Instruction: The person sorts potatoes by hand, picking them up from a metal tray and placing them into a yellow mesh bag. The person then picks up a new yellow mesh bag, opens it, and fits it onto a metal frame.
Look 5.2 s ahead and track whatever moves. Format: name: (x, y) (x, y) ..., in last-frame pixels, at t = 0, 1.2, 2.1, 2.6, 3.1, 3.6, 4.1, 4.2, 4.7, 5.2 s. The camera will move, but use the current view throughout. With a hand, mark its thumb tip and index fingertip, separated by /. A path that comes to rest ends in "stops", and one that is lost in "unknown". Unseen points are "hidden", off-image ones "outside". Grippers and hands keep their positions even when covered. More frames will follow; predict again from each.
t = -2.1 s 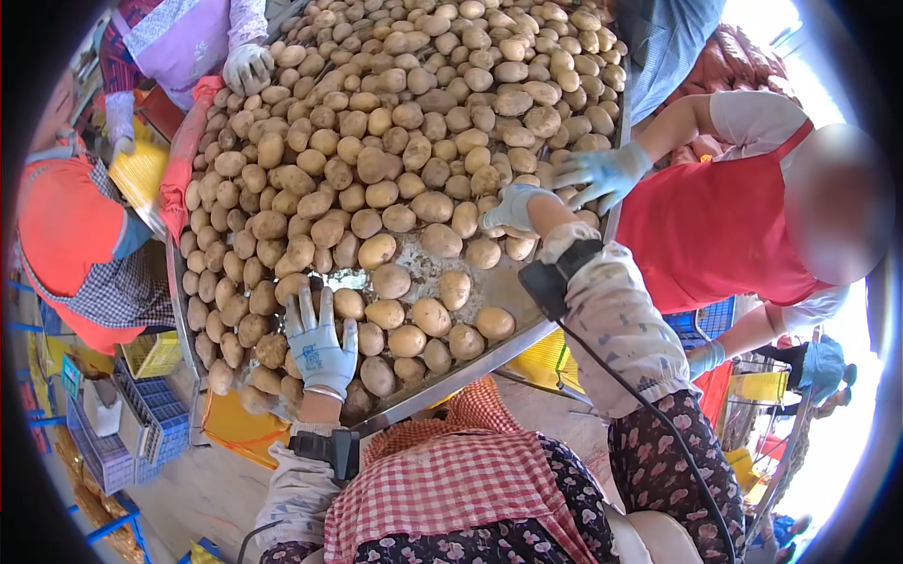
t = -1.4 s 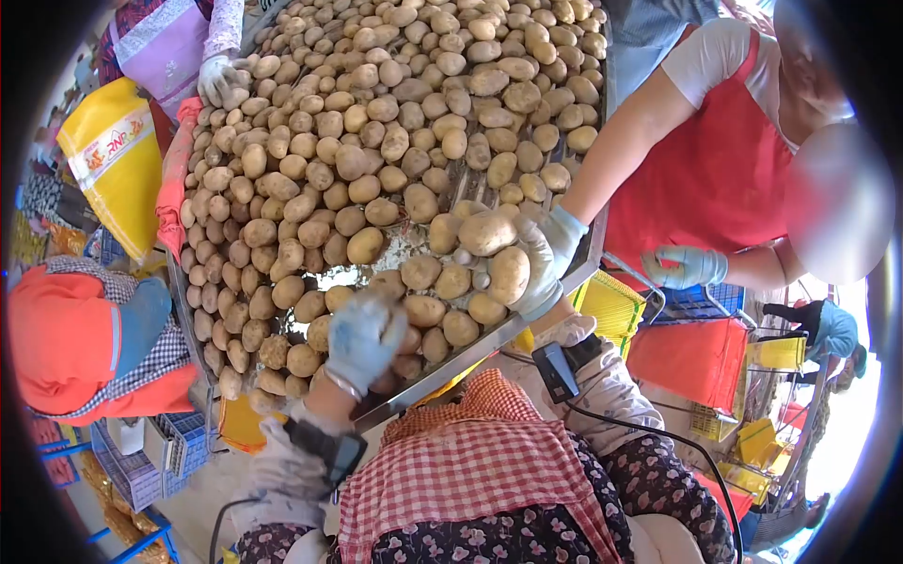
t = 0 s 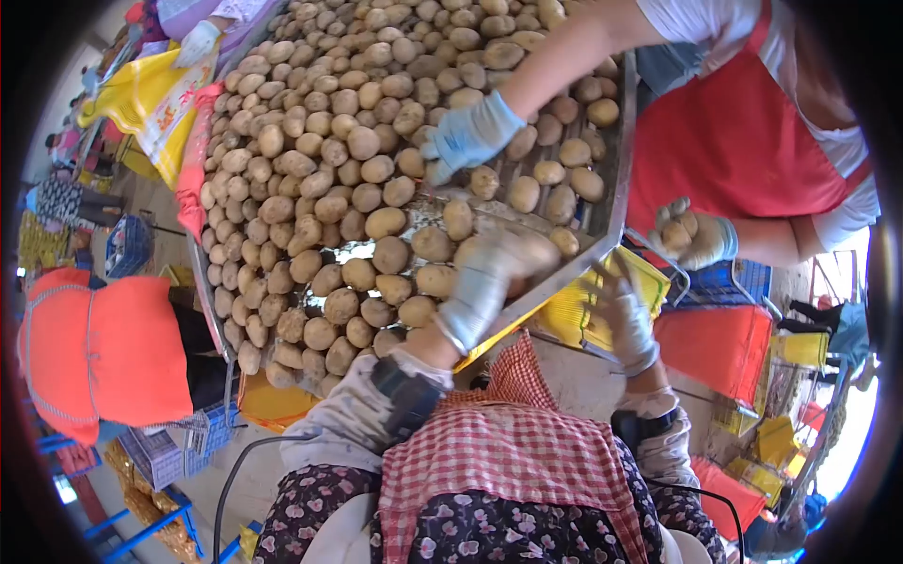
brown potato: hidden hidden hidden hidden hidden hidden (380, 291) (488, 328) hidden hidden
large oblong potato: hidden hidden hidden hidden hidden (219, 358) (219, 358) (219, 358) (249, 355) (309, 327)
left hand: (531, 259)/(536, 247) (358, 332)/(318, 298) (230, 333)/(223, 311) (341, 327)/(324, 307) (257, 352)/(234, 336) (274, 381)/(247, 364) (281, 336)/(258, 313) (281, 330)/(259, 303) (249, 329)/(260, 300) (310, 343)/(282, 304)
right hand: (622, 280)/(612, 252) (455, 327)/(454, 304) (427, 262)/(440, 251) (382, 301)/(376, 268) (359, 323)/(347, 296) (302, 309)/(296, 293) (385, 310)/(371, 302) (488, 342)/(481, 340) (324, 342)/(316, 322) (333, 319)/(337, 296)

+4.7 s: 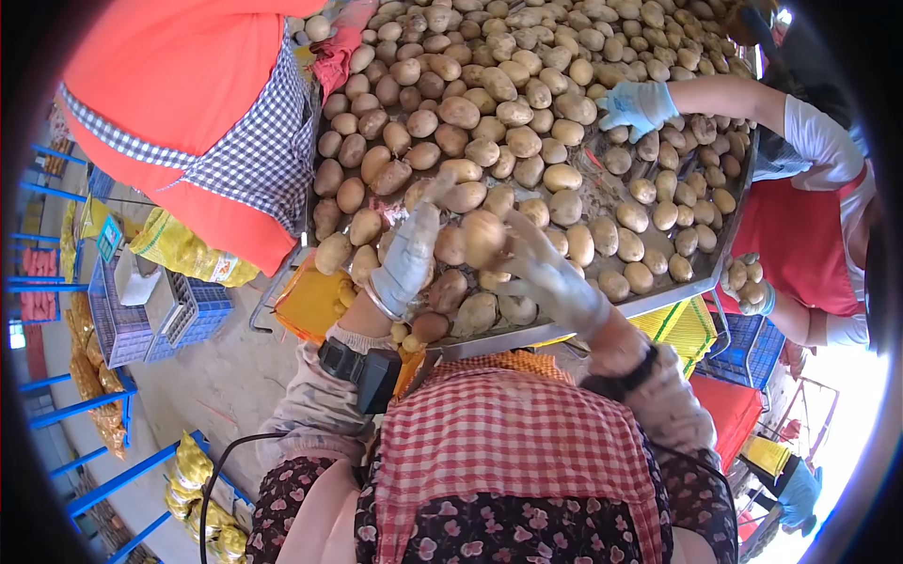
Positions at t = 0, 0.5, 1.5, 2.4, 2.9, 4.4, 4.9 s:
large oblong potato: (483, 237) (530, 240) (621, 208) (645, 251) (693, 321) hidden hidden
left hand: (440, 211)/(447, 187) (434, 261)/(425, 207) (486, 267)/(497, 222) (532, 271)/(538, 220) (476, 272)/(468, 225) (447, 292)/(433, 257) (462, 287)/(435, 255)
right hand: (529, 263)/(509, 240) (526, 245)/(522, 224) (510, 246)/(509, 222) (650, 260)/(665, 206) (716, 319)/(701, 301) (596, 255)/(590, 249) (563, 274)/(564, 261)

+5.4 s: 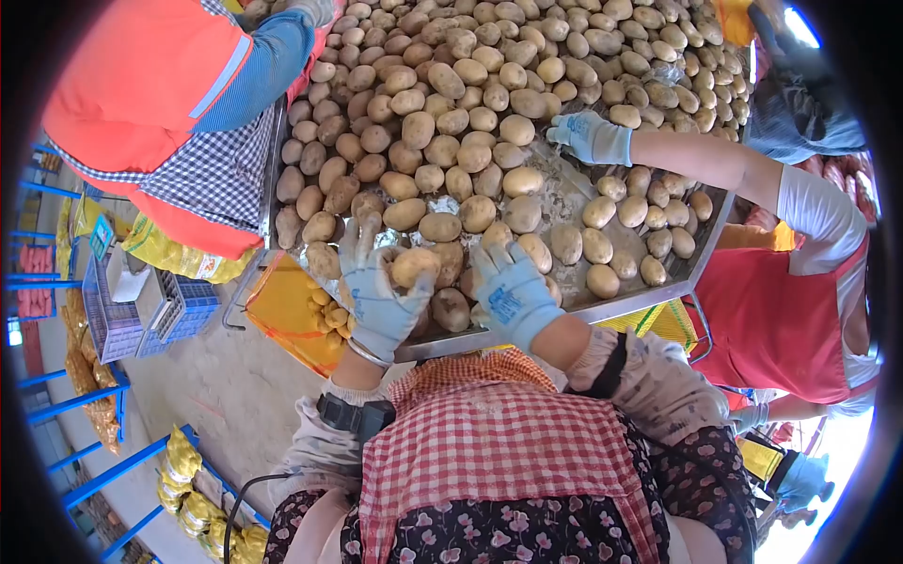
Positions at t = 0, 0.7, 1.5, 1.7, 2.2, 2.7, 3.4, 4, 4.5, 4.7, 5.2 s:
handful of potatoes: hidden (498, 280) (550, 218) (549, 224) (550, 227) (569, 230) (589, 245) (562, 260) (569, 256) (569, 252) (585, 263)
small tan potato: hidden hidden hidden hidden hidden hidden hidden hidden (546, 131) (544, 129) (570, 226)
left hand: (433, 273)/(401, 253) (442, 266)/(413, 249) (453, 233)/(443, 189) (469, 203)/(457, 151) (431, 163)/(423, 126) (544, 193)/(548, 149) (506, 144)/(474, 112) (522, 155)/(519, 126) (554, 145)/(546, 116) (555, 143)/(546, 114) (594, 233)/(587, 199)
right hand: (478, 312)/(481, 275) (488, 298)/(496, 264) (545, 207)/(541, 196) (543, 212)/(544, 202) (548, 203)/(546, 199) (603, 186)/(537, 188) (609, 221)/(584, 234) (579, 235)/(551, 234) (590, 227)/(555, 230) (601, 218)/(561, 220) (617, 227)/(578, 213)

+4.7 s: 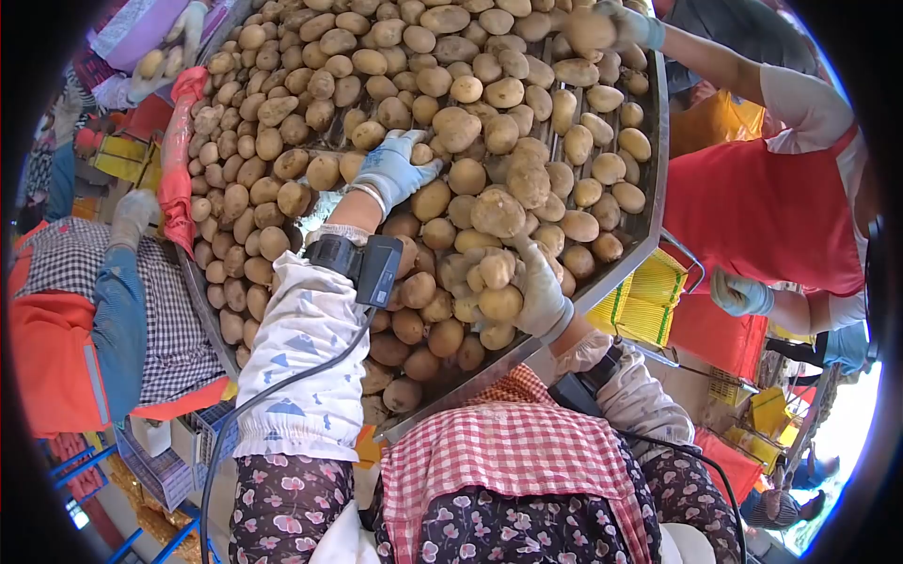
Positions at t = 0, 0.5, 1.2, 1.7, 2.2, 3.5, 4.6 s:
handful of potatoes: (495, 289) (511, 305) (649, 344) (707, 368) hidden hidden hidden
small tan potato: (422, 154) (471, 288) (656, 321) hidden hidden hidden hidden
left hand: (439, 165)/(418, 135) (498, 287)/(481, 243) (663, 317)/(655, 297) (717, 332)/(706, 320) (648, 329)/(643, 338) (327, 288)/(321, 265) (431, 293)/(421, 255)
right hand: (516, 235)/(474, 257) (531, 251)/(482, 253) (673, 315)/(636, 305) (723, 368)/(716, 348) (750, 361)/(738, 346) (422, 245)/(407, 219) (468, 293)/(483, 232)

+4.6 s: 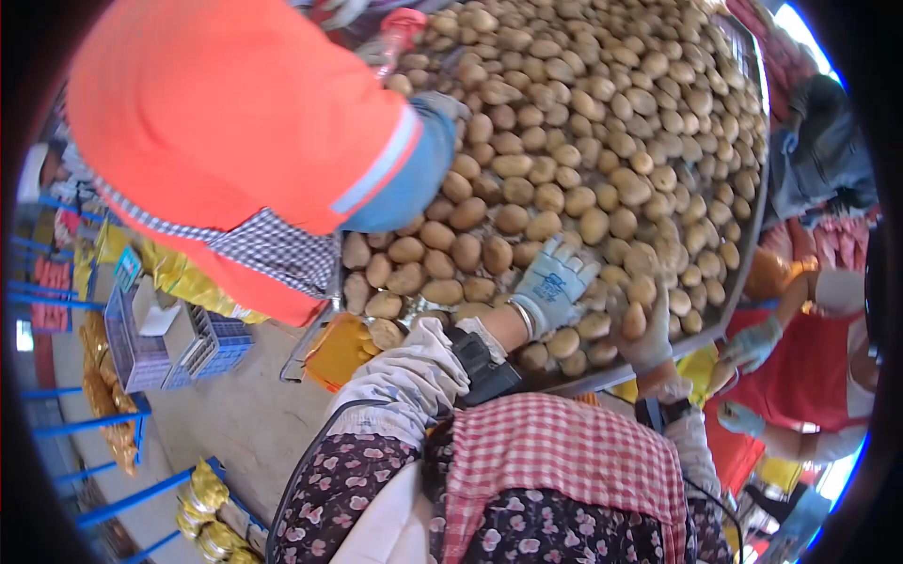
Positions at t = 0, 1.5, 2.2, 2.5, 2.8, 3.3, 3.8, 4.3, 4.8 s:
handful of potatoes: (635, 306) (646, 317) (634, 323) (642, 313) (635, 324) (623, 340) stops
left hand: (585, 298)/(590, 267) (444, 226)/(447, 200) (516, 280)/(516, 232) (497, 297)/(494, 242) (538, 308)/(529, 263) (461, 272)/(450, 233) (431, 211)/(409, 183) (511, 254)/(515, 227) (492, 212)/(489, 189)
right hand: (609, 310)/(637, 270) (657, 313)/(649, 279) (617, 351)/(639, 288) (652, 296)/(637, 277) (671, 323)/(653, 298) (659, 306)/(615, 310) (655, 298)/(615, 299) (652, 301)/(621, 304) (654, 304)/(621, 307)

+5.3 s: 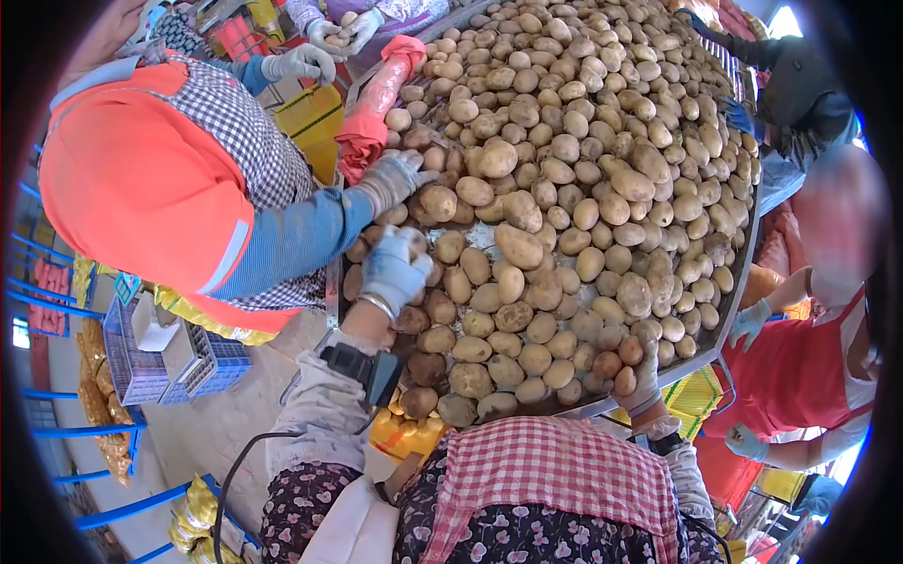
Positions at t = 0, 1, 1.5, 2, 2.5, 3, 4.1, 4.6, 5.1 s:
handful of potatoes: (617, 361) (643, 384) (689, 437) (696, 468) (694, 522) (724, 538) hidden hidden hidden
round tan potato: (415, 247) (630, 350) (685, 417) (712, 455) (705, 505) (737, 526) hidden hidden hidden
left hand: (422, 255)/(414, 239) (638, 350)/(647, 311) (684, 431)/(700, 410) (725, 434)/(728, 432) (659, 439)/(670, 425) (668, 472)/(651, 477) (586, 463)/(592, 443) (551, 426)/(531, 403) (566, 417)/(550, 393)
right hand: (647, 331)/(609, 337) (681, 358)/(642, 342) (720, 411)/(690, 398) (725, 463)/(712, 438) (706, 537)/(717, 504) (725, 555)/(735, 535) (612, 507)/(605, 502) (579, 408)/(575, 397) (580, 411)/(580, 408)

